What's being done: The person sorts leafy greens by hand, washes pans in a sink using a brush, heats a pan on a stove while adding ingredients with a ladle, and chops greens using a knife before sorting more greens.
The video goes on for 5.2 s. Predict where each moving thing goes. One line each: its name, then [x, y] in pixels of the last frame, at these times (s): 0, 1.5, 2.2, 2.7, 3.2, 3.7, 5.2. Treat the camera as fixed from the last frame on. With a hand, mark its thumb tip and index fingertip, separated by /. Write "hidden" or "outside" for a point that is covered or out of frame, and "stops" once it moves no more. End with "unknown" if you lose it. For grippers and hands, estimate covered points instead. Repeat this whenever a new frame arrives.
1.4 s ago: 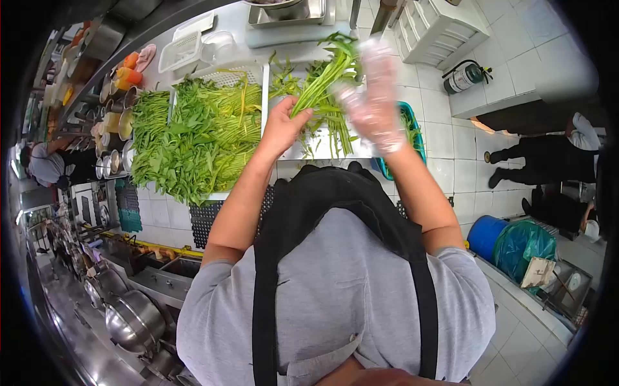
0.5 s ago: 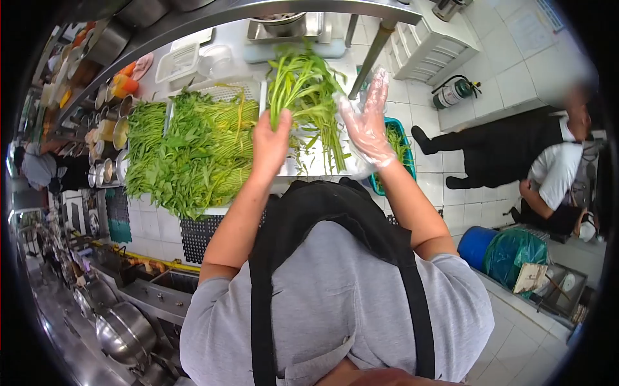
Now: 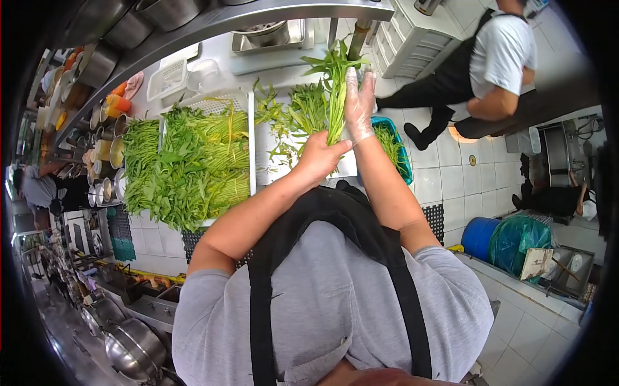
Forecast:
bunch of long-stemmed water spinach: [337, 95] [290, 109] [286, 115] [280, 114] [277, 128] [262, 118] [261, 119]
handful of leafy green tips: hidden hidden [329, 73] [362, 80] [319, 78] [381, 73] [326, 102]
left hand: [351, 142]/[345, 143] [267, 137]/[263, 133] [270, 136]/[268, 133] [256, 136]/[257, 135] [263, 134]/[262, 133] [239, 138]/[237, 135] [262, 141]/[257, 134]
right hand: [344, 74]/[370, 66] [320, 88]/[317, 79] [316, 112]/[308, 103] [364, 51]/[359, 54] [305, 110]/[293, 102] [392, 42]/[382, 39] [336, 97]/[321, 86]

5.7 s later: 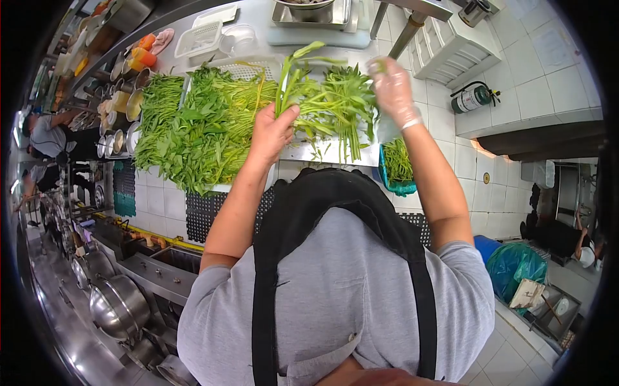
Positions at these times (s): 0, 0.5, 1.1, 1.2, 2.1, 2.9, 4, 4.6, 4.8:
bunch of long-stemmed water spinach: [302, 93] [298, 92] [286, 87] [285, 81] [305, 97] [349, 93] [422, 101] [419, 140] [419, 140]
bunch of long-stemmed water spinach: [348, 116] [348, 116] [348, 116] [348, 116] [348, 116] [348, 116] [348, 116] [369, 98] [360, 98]
handful of leafy green tips: [375, 75] [353, 117] [395, 98] [413, 87] [378, 81] [406, 106] [448, 162] [445, 156] [426, 145]
left hand: [297, 109]/[297, 110] [299, 107]/[297, 104] [288, 101]/[286, 105] [289, 98]/[287, 102] [310, 99]/[308, 105] [333, 95]/[333, 105] [406, 111]/[407, 122] [360, 134]/[339, 129] [351, 140]/[337, 134]
right hand: [370, 70]/[372, 64] [350, 113]/[343, 94] [412, 69]/[404, 64] [433, 68]/[426, 63] [349, 108]/[340, 97] [405, 83]/[404, 83] [461, 140]/[458, 140] [444, 131]/[440, 131] [421, 119]/[417, 119]

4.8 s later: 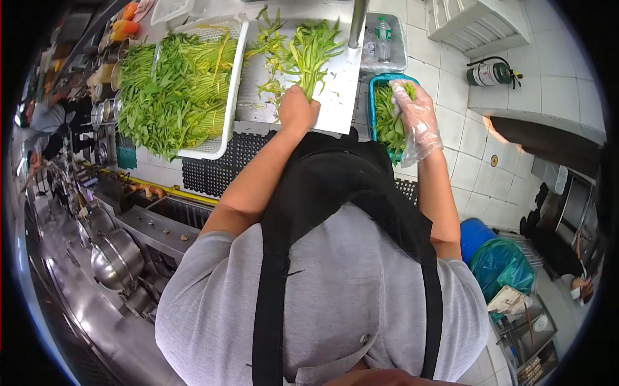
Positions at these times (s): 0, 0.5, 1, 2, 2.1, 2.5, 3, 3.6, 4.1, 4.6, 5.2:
bunch of long-stemmed water spinach: [310, 60] [289, 38] [293, 36] [306, 57] [300, 49] [280, 37] [261, 50] [281, 51] [262, 59] [247, 51] [255, 39]
handful of leafy green tips: [399, 121] [377, 115] [322, 53] [378, 40] [394, 36] [345, 25] [355, 24] [395, 23] [319, 56] [315, 22] [328, 32]
left hand: [315, 103]/[300, 96] [273, 74]/[270, 65] [263, 63]/[259, 59] [271, 68]/[274, 65] [262, 68]/[265, 61] [252, 64]/[251, 53] [258, 74]/[255, 62] [250, 72]/[251, 64] [246, 83]/[244, 71] [221, 79]/[221, 69] [226, 65]/[227, 57]
right hand: [395, 87]/[392, 87] [370, 82]/[369, 83] [305, 25]/[302, 13] [369, 15]/[372, 6] [399, 4]/[399, 3] [338, 4]/outside [303, 46]/[287, 35] outside [308, 58]/[303, 48] [302, 20]/[307, 14] [304, 22]/[284, 3]

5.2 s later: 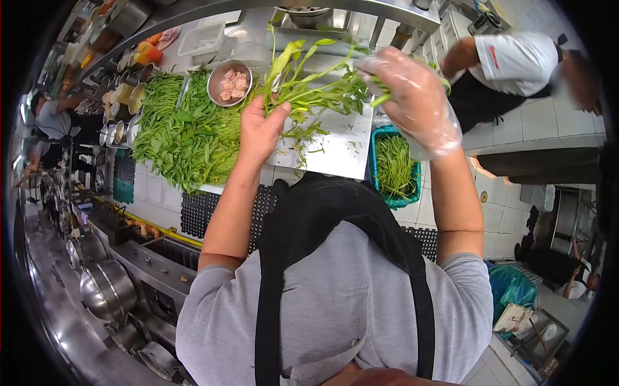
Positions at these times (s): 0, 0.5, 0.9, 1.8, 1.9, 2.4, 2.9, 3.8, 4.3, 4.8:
bunch of long-stemmed water spinach: [308, 87] [312, 96] [310, 93] [306, 92] [305, 87] [302, 88] [328, 88] [358, 92] [397, 105] [396, 166]
handful of leafy green tips: [392, 92] [381, 86] [407, 98] [429, 91] [415, 90] [413, 102] [398, 141] [437, 172] [441, 206] [462, 217]
left hand: [287, 105]/[287, 98] [293, 114]/[295, 105] [295, 115]/[296, 104] [326, 114]/[325, 115] [327, 113]/[326, 115] [295, 114]/[293, 110] [308, 121]/[308, 118] [363, 124]/[360, 124] [436, 150]/[434, 149] [422, 125]/[417, 132]
right hand: [374, 81]/[365, 65] [364, 80]/[355, 69] [396, 82]/[390, 70] [397, 108]/[387, 95] [388, 113]/[371, 102] [423, 78]/[425, 74] [359, 136]/[355, 123] [398, 174]/[392, 156] [460, 187]/[457, 184] [477, 198]/[476, 194]

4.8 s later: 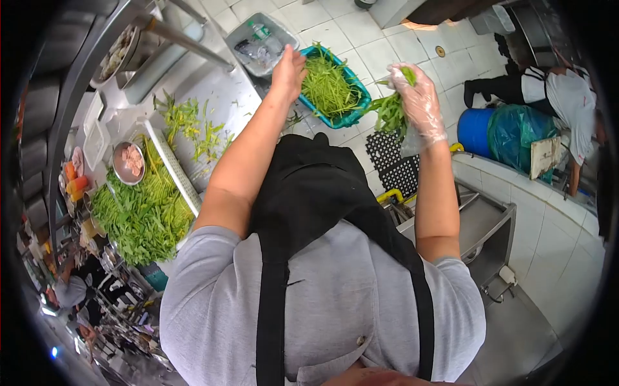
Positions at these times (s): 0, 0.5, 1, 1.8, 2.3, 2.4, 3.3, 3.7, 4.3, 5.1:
handful of leafy green tips: [395, 104] [161, 193] [92, 233] hidden hidden hidden hidden hidden hidden hidden
bamboo wok brush: hidden hidden hidden hidden hidden hidden [456, 249] [456, 249] [455, 250] [485, 273]
long-handled steel ladle: hidden hidden hidden hidden hidden hidden [475, 251] [475, 251] [475, 251] [494, 247]
left hand: [289, 45]/[298, 52] [163, 185]/[151, 143] [94, 237]/[84, 229] [134, 240]/[125, 223] [453, 307]/[451, 302] [481, 310]/[479, 305] [517, 236]/[515, 233] [510, 253]/[508, 250] [479, 266]/[477, 265] [497, 244]/[497, 239]
right hand: [396, 72]/[393, 67] [134, 176]/[132, 172] [124, 221]/[107, 195] [354, 173]/[393, 135] [498, 367]/[528, 342] [511, 357]/[531, 337] [498, 280]/[497, 278] [496, 287]/[493, 286] [457, 249]/[454, 248] [487, 269]/[482, 274]

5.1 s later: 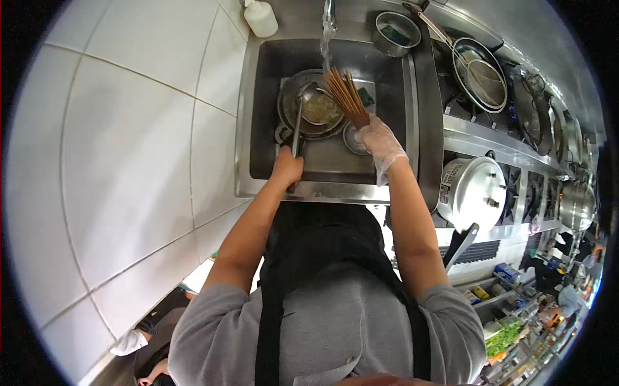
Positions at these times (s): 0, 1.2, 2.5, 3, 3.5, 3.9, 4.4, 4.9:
bamboo wok brush: [350, 101] [316, 97] [338, 107] [353, 139] [377, 155] [383, 159] [392, 167] [376, 169]
long-handled steel ladle: [298, 124] [297, 129] [283, 72] [275, 62] [270, 73] stops
small steel bowl: [315, 106] [315, 106] [315, 106] [315, 106] [306, 103] [302, 91] [364, 132] [360, 130]
left hand: [304, 154]/[299, 156] [294, 167]/[286, 147] [269, 122]/[264, 100] [267, 93]/[264, 78] [322, 87]/[320, 83] [310, 95]/[310, 89] [352, 134]/[348, 128] [335, 88]/[336, 87]
right hand: [360, 136]/[365, 116] [347, 121]/[348, 97] [365, 135]/[359, 119] [367, 160]/[369, 150] [377, 174]/[383, 173] [387, 182]/[393, 178] [391, 195]/[400, 185] [376, 201]/[387, 189]

